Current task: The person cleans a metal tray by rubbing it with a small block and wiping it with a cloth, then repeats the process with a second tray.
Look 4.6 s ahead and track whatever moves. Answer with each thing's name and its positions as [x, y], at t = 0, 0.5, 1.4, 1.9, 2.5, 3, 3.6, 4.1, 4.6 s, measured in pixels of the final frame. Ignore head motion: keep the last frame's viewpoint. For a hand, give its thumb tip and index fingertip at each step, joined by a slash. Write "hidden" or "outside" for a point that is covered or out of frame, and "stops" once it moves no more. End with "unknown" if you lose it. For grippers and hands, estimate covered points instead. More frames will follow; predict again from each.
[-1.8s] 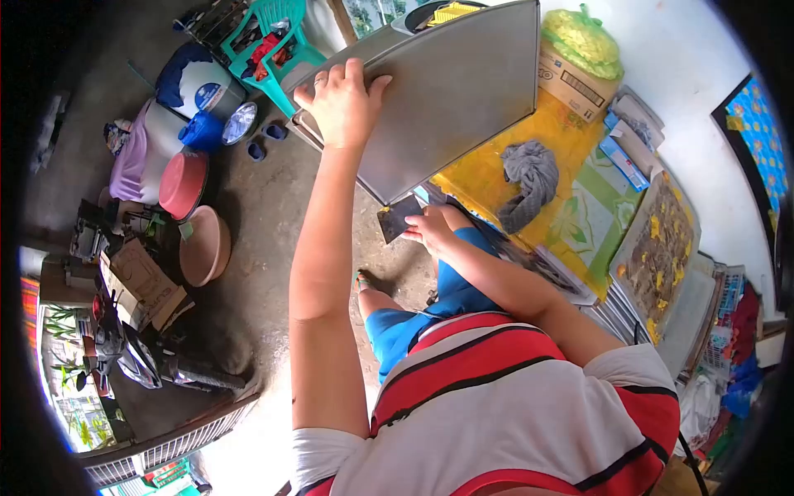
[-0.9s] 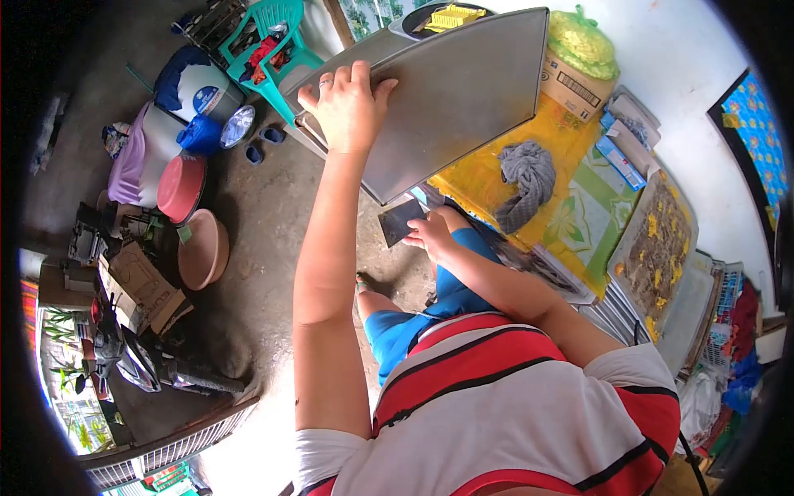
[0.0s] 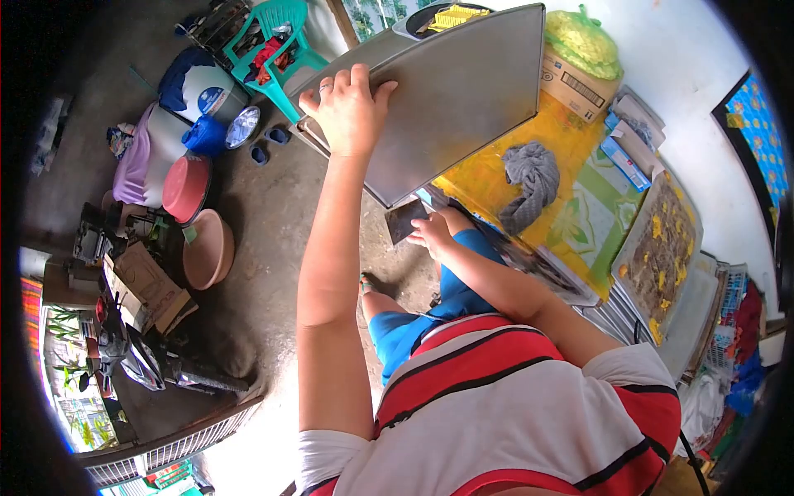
clean metal baking tray: [437, 102] [440, 102] [435, 92] [453, 84] [476, 94] [460, 84] [452, 81] stops
small dark flat scraper block: [406, 221] [412, 218] [508, 105] [434, 106] [396, 109] [405, 91] [387, 111] [543, 47] [528, 100]
left hand: [389, 83]/[360, 78] [393, 83]/[363, 77] [380, 82]/[348, 74] [381, 60]/[363, 63] [396, 56]/[388, 60] [385, 52]/[371, 61] [375, 55]/[363, 66] [377, 64]/[359, 74] [366, 66]/[349, 77]
right hand: [411, 219]/[416, 218] [420, 218]/[427, 216] [513, 94]/[523, 103] [424, 116]/[447, 92] [386, 123]/[406, 100] [411, 97]/[433, 78] [385, 123]/[401, 99] [533, 38]/[560, 45] [513, 94]/[533, 94]

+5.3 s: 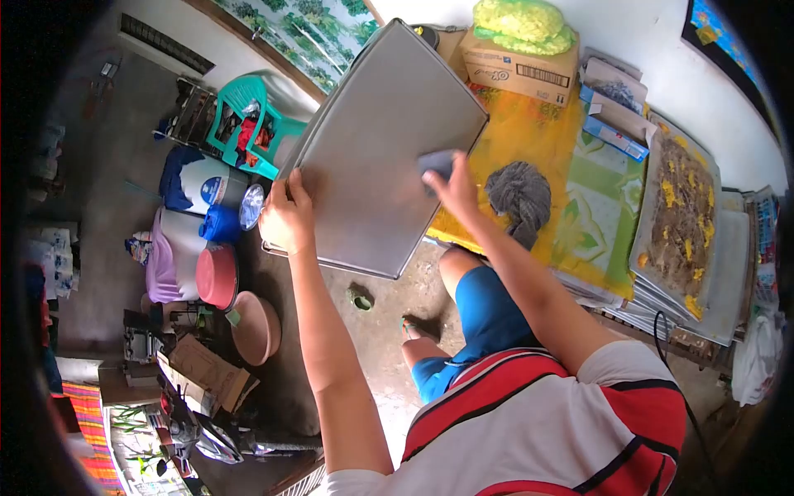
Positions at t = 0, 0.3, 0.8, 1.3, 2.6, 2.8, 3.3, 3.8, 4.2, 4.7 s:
clean metal baking tray: [376, 155] [374, 159] [401, 164] [372, 163] [370, 179] [366, 179] [368, 176] [375, 175] [380, 164] [387, 154]
small dark flat scraper block: [438, 167] [410, 185] [364, 237] [391, 271] [400, 267] [394, 281] [396, 265] [398, 271] [432, 198] [406, 202]
left hand: [297, 170]/[289, 186] [296, 172]/[289, 189] [316, 171]/[307, 188] [308, 156]/[293, 172] [317, 168]/[302, 192] [313, 175]/[299, 201] [313, 172]/[298, 191] [320, 165]/[302, 178] [317, 164]/[299, 179] [318, 159]/[297, 167]
right hand: [423, 181]/[442, 163] [400, 194]/[420, 175] [368, 250]/[370, 220] [412, 283]/[400, 276] [404, 263]/[412, 249] [395, 275]/[400, 257] [397, 259]/[396, 257] [399, 264]/[408, 252] [439, 193]/[446, 185] [406, 197]/[411, 182]

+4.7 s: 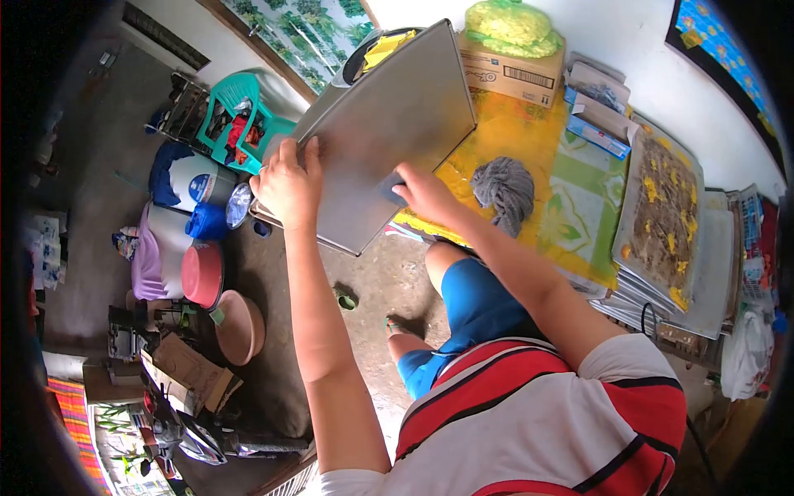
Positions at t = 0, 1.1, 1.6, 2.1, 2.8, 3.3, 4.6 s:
small dark flat scraper block: [395, 187] [406, 243] [544, 162] stops
grey cloth: [504, 191] [504, 191] [504, 191] [416, 173] [389, 131] [457, 132] [365, 205]
left hand: [314, 141]/[293, 149] [318, 150]/[295, 157] [306, 139]/[294, 149] [298, 135]/[292, 146] [315, 131]/[304, 149] [312, 128]/[302, 148] [313, 125]/[306, 131]
right hand: [395, 184]/[400, 171] [408, 236]/[411, 220] [550, 153]/[575, 141] [418, 168]/[416, 140] [402, 90]/[408, 62] [471, 110]/[484, 110] [341, 223]/[333, 201]

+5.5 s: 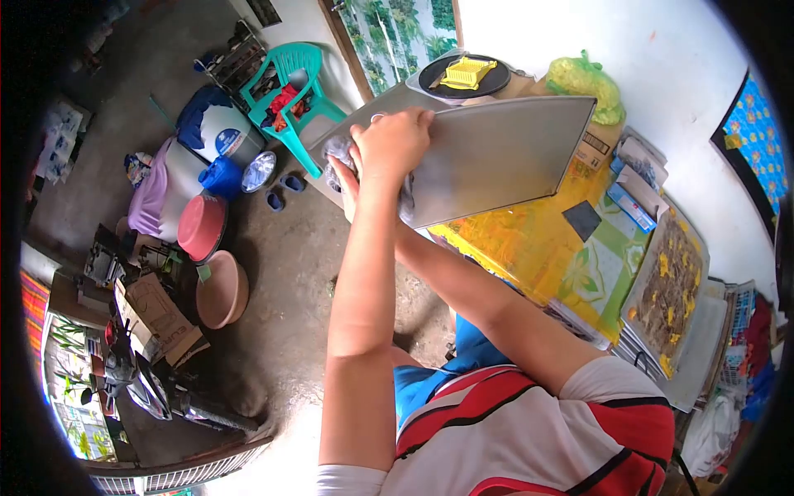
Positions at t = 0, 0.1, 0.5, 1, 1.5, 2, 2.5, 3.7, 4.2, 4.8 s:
clean metal baking tray: [469, 161] [470, 161] [465, 161] [485, 152] [456, 148] [440, 150] [443, 157] [429, 146] [442, 158] [453, 160]
grey cloth: [347, 167] [342, 167] [426, 289] [454, 166] [515, 123] [499, 177] [398, 303] [450, 195] [346, 224] [413, 259]
left hand: [429, 118]/[416, 117] [430, 116]/[417, 116] [418, 119]/[403, 124] [443, 122]/[422, 120] [404, 132]/[387, 132] [383, 136]/[366, 139] [384, 133]/[365, 134] [371, 134]/[357, 141] [394, 143]/[379, 147] [410, 136]/[396, 138]
right hand: [344, 183]/[333, 159] [343, 188]/[331, 169] [421, 287]/[411, 276] [453, 159]/[448, 130] [537, 90]/[550, 72] [520, 156]/[525, 155] [396, 270]/[390, 276] [451, 181]/[471, 172] [341, 236]/[339, 213] [409, 279]/[391, 270]

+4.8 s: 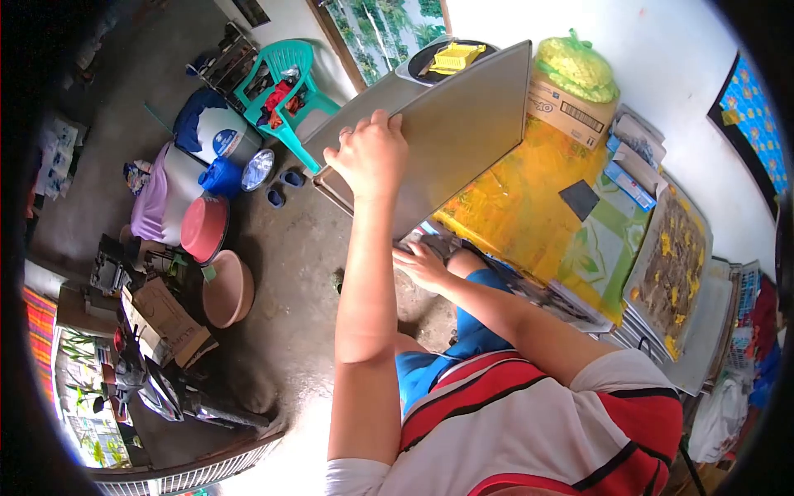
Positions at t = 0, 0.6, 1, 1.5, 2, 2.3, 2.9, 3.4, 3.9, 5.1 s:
clean metal baking tray: [437, 143] [437, 142] [434, 145] [424, 143] [440, 140] [449, 166] [459, 233] [458, 232] [456, 234] [404, 203]
grey cloth: [409, 246] [470, 212] [383, 296] [423, 243] [447, 247] [510, 209] [560, 164] [518, 223] [525, 195] [468, 213]
left hand: [393, 122]/[379, 125] [397, 132]/[377, 127] [402, 129]/[380, 122] [377, 128]/[355, 122] [384, 144]/[364, 147] [399, 185]/[387, 191] [466, 300]/[468, 291] [476, 308]/[467, 286] [418, 288]/[410, 279] [345, 266]/[350, 252]
right hand: [405, 265]/[387, 257] [487, 171]/[502, 156] [381, 275]/[375, 273] [402, 262]/[392, 250] [455, 221]/[442, 212] [537, 175]/[525, 161] [588, 134]/[586, 120] [502, 238]/[506, 213] [504, 190]/[522, 171] [489, 199]/[484, 178]

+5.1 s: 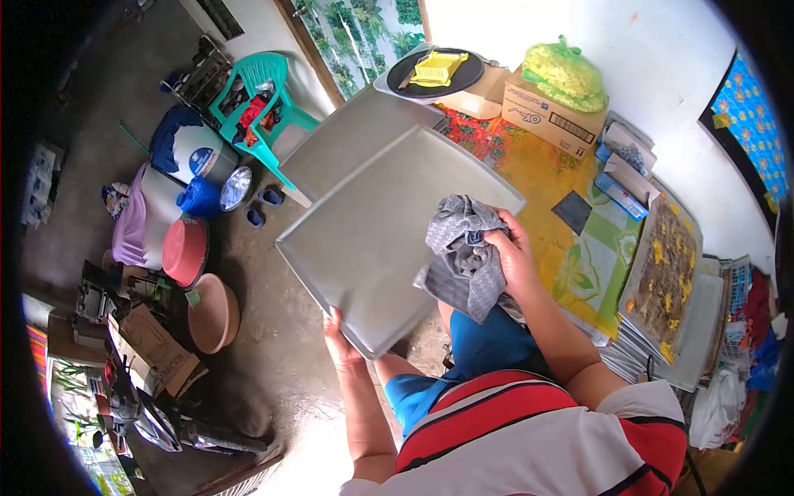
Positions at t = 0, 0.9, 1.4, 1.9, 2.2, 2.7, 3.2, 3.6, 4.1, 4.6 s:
clean metal baking tray: [391, 236] [361, 148] stops
grey cloth: [465, 254] [470, 239] [469, 240] [455, 212] [470, 224] [516, 220] [525, 229] stops
metal tray with brown and yellow residue: [661, 269] [661, 269] [661, 269] [661, 269] [661, 269] [661, 269] [661, 269] [662, 275] [692, 286] [759, 326]
left hand: [334, 308]/[338, 290] [314, 192]/[308, 189] [315, 198]/[311, 195] [459, 236]/[448, 220] [468, 220]/[469, 209] [575, 244]/[569, 206] [638, 292]/[629, 271] [645, 290]/[630, 268] [646, 308]/[637, 283] [641, 311]/[636, 294]
right hand: [486, 234]/[479, 210] [483, 225]/[479, 209] [479, 225]/[474, 212] [463, 224]/[471, 203] [551, 234]/[550, 216] [680, 302]/[688, 304] [686, 328]/[684, 331] [690, 320]/[683, 334] [718, 327]/[711, 326] unknown

